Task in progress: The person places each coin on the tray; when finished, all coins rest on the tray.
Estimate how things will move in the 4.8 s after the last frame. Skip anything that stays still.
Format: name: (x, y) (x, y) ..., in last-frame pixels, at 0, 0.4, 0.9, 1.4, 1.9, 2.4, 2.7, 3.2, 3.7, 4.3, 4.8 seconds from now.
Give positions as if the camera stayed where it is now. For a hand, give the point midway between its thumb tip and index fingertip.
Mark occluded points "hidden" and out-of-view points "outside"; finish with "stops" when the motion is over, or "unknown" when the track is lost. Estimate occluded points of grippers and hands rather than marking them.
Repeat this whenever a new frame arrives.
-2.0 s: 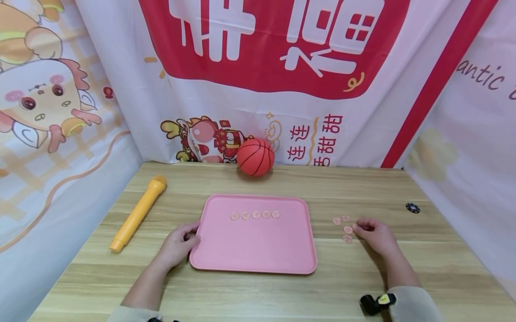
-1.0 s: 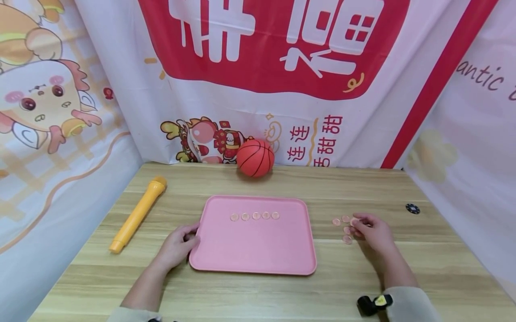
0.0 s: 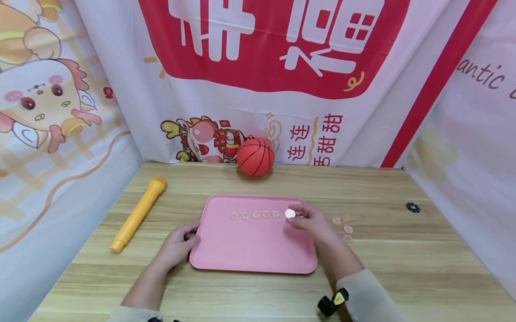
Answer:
gold coin: (290, 213) (265, 215) (246, 218) (232, 227) stops
right hand: (285, 214) (262, 217) (241, 220) (228, 228) (226, 231) (226, 231) (228, 227) (250, 220) (278, 216) (314, 217) (334, 223)

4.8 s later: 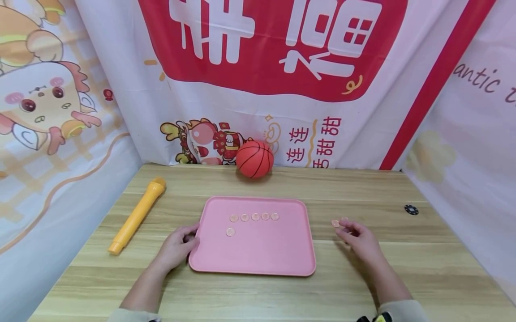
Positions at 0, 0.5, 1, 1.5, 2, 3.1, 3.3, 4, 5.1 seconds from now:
gold coin: (346, 240) (346, 240) (346, 239) (346, 239) (345, 236) (300, 223) (288, 222) (255, 220) (244, 231)
right hand: (333, 225) (339, 237) (339, 240) (341, 240) (338, 236) (294, 223) (284, 222) (250, 222) (239, 232)

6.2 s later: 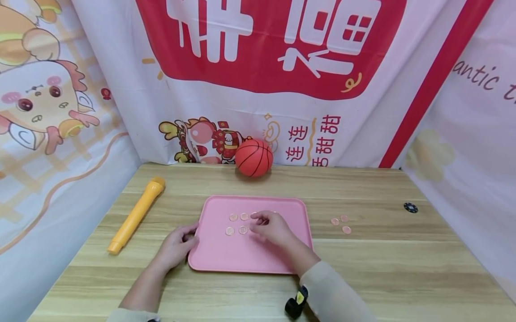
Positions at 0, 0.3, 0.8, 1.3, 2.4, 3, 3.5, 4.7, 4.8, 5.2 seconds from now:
gold coin: (347, 229) (347, 229) (347, 229) (347, 229) (347, 229) (346, 229) (347, 228) (300, 216) (294, 216) (274, 219)
right hand: (247, 223) (263, 218) (295, 215) (321, 217) (339, 226) (340, 229) (342, 227) (295, 216) (290, 217) (272, 221)

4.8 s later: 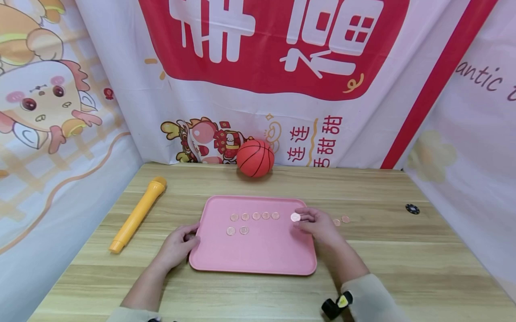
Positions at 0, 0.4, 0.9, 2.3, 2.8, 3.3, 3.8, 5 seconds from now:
gold coin: (295, 216) (275, 219) (260, 224) (256, 228) stops
right hand: (291, 217) (273, 221) (256, 225) (252, 228) (270, 218) (305, 211) (326, 214) (331, 221)

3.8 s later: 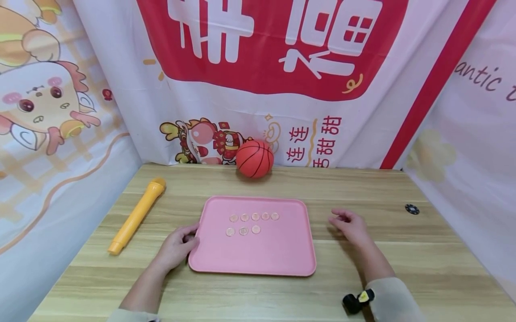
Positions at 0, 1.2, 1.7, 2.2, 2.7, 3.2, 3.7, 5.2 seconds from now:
gold coin: hidden (335, 222) (336, 221) (326, 218) (305, 214) (279, 220) (270, 226) (268, 229)
right hand: (326, 214) (331, 221) (331, 221) (321, 215) (299, 215) (275, 221) (265, 227) (278, 220)

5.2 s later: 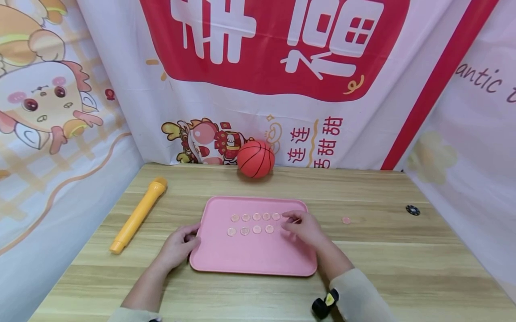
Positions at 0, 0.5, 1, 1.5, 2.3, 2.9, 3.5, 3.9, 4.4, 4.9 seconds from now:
gold coin: (346, 220) hidden hidden hidden (345, 219) (342, 217) (317, 212) (297, 214) (282, 223) hidden
right hand: (279, 220) (313, 211) (335, 211) (340, 214) (340, 219) (335, 215) (312, 213) (292, 216) (277, 225) unknown

